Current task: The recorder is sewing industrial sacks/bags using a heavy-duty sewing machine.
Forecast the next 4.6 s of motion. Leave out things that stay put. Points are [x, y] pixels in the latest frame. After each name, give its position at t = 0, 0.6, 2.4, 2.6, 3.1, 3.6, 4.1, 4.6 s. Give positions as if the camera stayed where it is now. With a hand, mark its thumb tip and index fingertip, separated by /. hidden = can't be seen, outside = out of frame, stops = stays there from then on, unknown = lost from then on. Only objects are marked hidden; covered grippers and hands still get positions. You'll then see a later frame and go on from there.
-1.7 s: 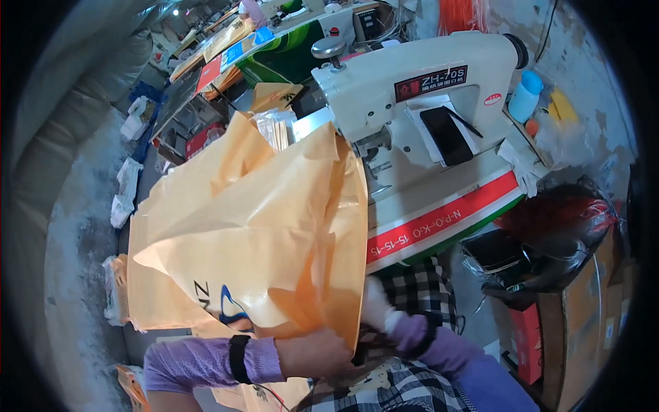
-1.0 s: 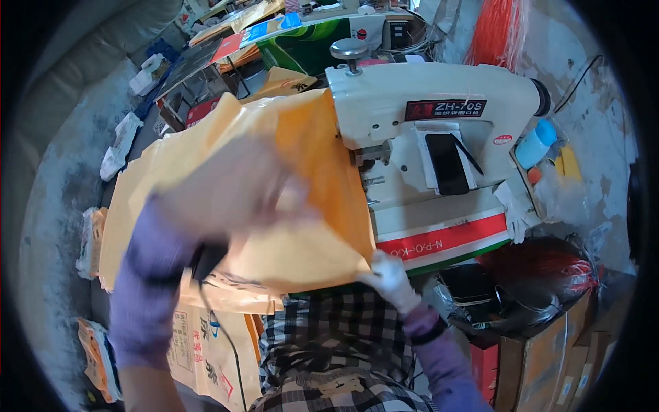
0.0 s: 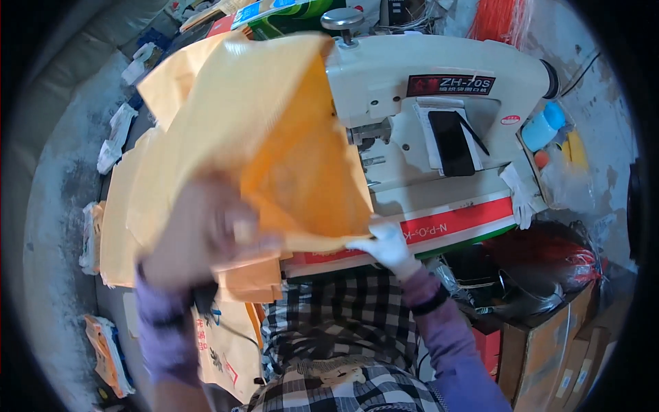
tan woven urea sack: [252, 144] [247, 182] [103, 278] [156, 264] [145, 361] [202, 355] [202, 348] [178, 349]
left hand: [286, 245]/[257, 236] [360, 259]/[322, 240] [92, 327]/[99, 314] [165, 344]/[172, 332] outside outside [277, 407]/[283, 409] [199, 356]/[192, 351]
right hand: [352, 247]/[357, 234] [348, 329]/[354, 310] [262, 347]/[238, 335] [271, 262]/[260, 240] [222, 308]/[194, 301] [274, 271]/[257, 264] [273, 283]/[265, 273] [245, 351]/[230, 342]

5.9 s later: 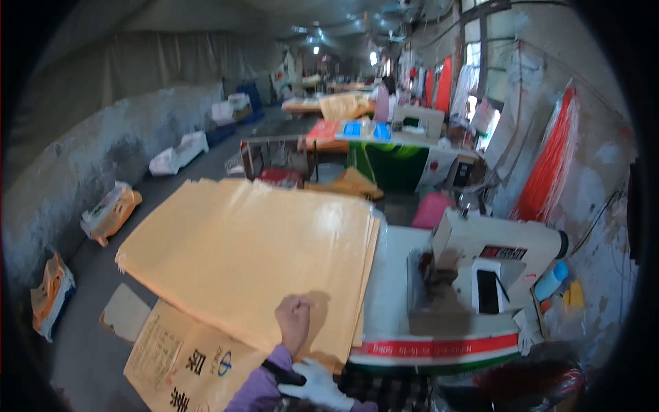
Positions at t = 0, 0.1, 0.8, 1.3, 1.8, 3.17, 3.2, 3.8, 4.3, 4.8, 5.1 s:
tan woven urea sack: [257, 252] [257, 252] [257, 252] [257, 252] [257, 252] [257, 252] [257, 252] [257, 252] [258, 258] [246, 256] [248, 270]
left hand: [305, 301]/[307, 304] [302, 289]/[303, 293] [274, 283]/[268, 280] [297, 290]/[294, 288] [314, 299]/[316, 297] [320, 300]/[320, 299] [322, 300]/[321, 300] [345, 326]/[339, 309] [335, 315]/[330, 318] [294, 322]/[300, 322] [276, 356]/[275, 354]
right hand: [279, 382]/[289, 367] [282, 386]/[293, 371] [280, 404]/[276, 380] [282, 398]/[288, 376] [302, 371]/[305, 366] [320, 359]/[327, 354] [321, 358]/[329, 353] [386, 351]/[390, 349] [359, 341]/[369, 331] [307, 365]/[293, 349] [298, 371]/[290, 360]

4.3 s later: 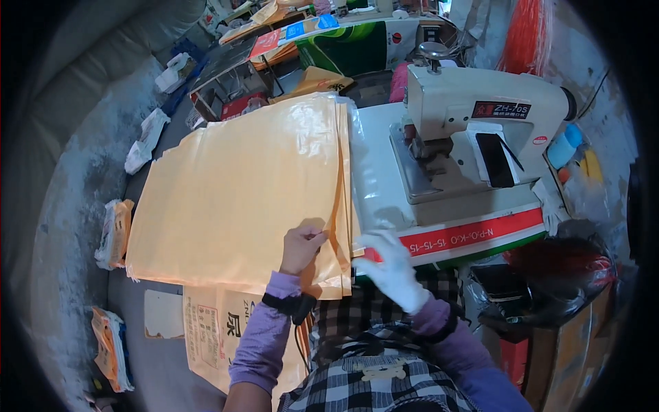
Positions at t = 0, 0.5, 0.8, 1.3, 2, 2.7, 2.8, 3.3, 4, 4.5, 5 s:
tan woven urea sack: [247, 201] [234, 205] [241, 217] [233, 248] [330, 230] [316, 151] [308, 137] [319, 216] [315, 201] [323, 214] [288, 188]
left hand: [328, 234]/[324, 239] [287, 258]/[294, 255] [282, 301]/[281, 299] [156, 337]/[161, 326] [395, 153]/[406, 151] [308, 209]/[327, 190] [306, 174]/[311, 166] [375, 349]/[372, 345] [415, 330]/[407, 331] [372, 189]/[371, 186] [410, 346]/[411, 335]
right hand: [357, 259]/[365, 244] [315, 301]/[294, 289] [306, 312]/[293, 304] [333, 250]/[323, 249] [454, 327]/[451, 315] [423, 228]/[423, 209] [419, 205]/[416, 190] [405, 293]/[410, 273] [418, 241]/[417, 235] [405, 325]/[411, 315] [413, 274]/[411, 267]

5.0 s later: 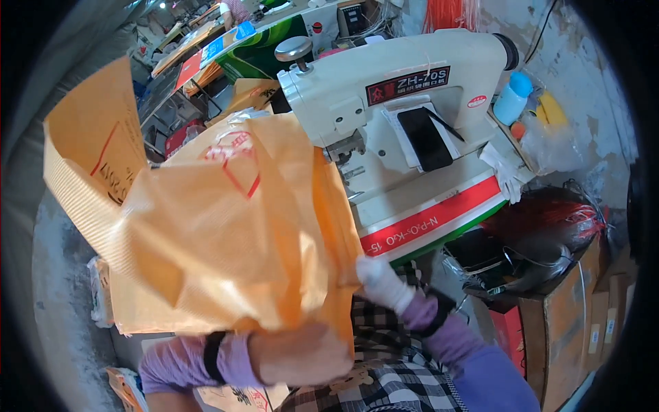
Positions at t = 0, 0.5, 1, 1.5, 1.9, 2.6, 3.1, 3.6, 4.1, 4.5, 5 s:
tan woven urea sack: [221, 221] [227, 187] [202, 234] [150, 221] [192, 245] [189, 275] [186, 282] [187, 358] [244, 383] [251, 367] [236, 374]
left hand: [342, 371]/[342, 359] [277, 264]/[266, 248] [84, 199]/[61, 137] [38, 189]/[48, 182] [156, 339]/[159, 329] [138, 360]/[144, 346] [233, 385]/[236, 378] outside outside outside outside
right hand: [355, 283]/[351, 277] [350, 275]/[355, 263] [301, 327]/[297, 314] [353, 256]/[343, 252] [343, 248]/[337, 239] [286, 364]/[276, 352] [270, 266]/[254, 243] [230, 329]/[213, 323] [286, 297]/[285, 297] [299, 277]/[286, 275] [287, 289]/[282, 283]

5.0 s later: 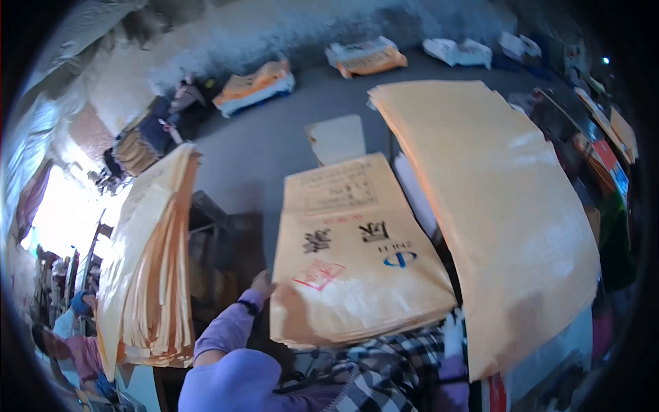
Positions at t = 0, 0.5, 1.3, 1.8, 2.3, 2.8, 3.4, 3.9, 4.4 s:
tan woven urea sack: [494, 201] [494, 201] [494, 201] [494, 201] [494, 201] [494, 201] [525, 220] [524, 216] [492, 252]
left hand: [269, 282]/[265, 271] [508, 350]/[518, 335] [521, 337]/[531, 321] [524, 333]/[527, 315] [504, 343]/[516, 330] [506, 335]/[529, 319] [521, 292]/[518, 297] [506, 302]/[504, 303] [370, 334]/[389, 332]
right hand: [442, 313]/[448, 305] [448, 339]/[452, 334] [420, 358]/[425, 351] [427, 370]/[433, 364] [424, 409]/[426, 410] [429, 410]/[431, 407] [492, 368]/[517, 358] [463, 352]/[483, 341] [536, 357]/[542, 343]

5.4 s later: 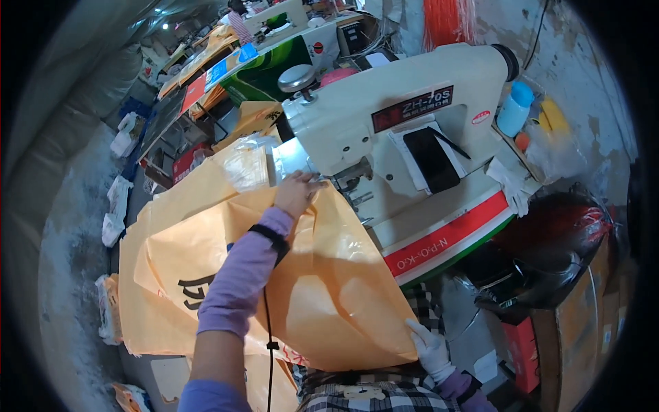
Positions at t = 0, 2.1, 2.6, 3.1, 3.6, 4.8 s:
tan woven urea sack: [283, 278] [261, 243] [270, 223] [242, 204] [251, 185] hidden
left hand: [314, 187]/[325, 184] [381, 342]/[375, 341] [278, 308]/[272, 295] [368, 328]/[360, 307] [298, 254]/[283, 235] unknown
right hand: [413, 335]/[409, 323] [371, 302]/[372, 294] [367, 306]/[379, 295] [373, 368]/[376, 358] [356, 281]/[362, 270] [426, 315]/[432, 313]

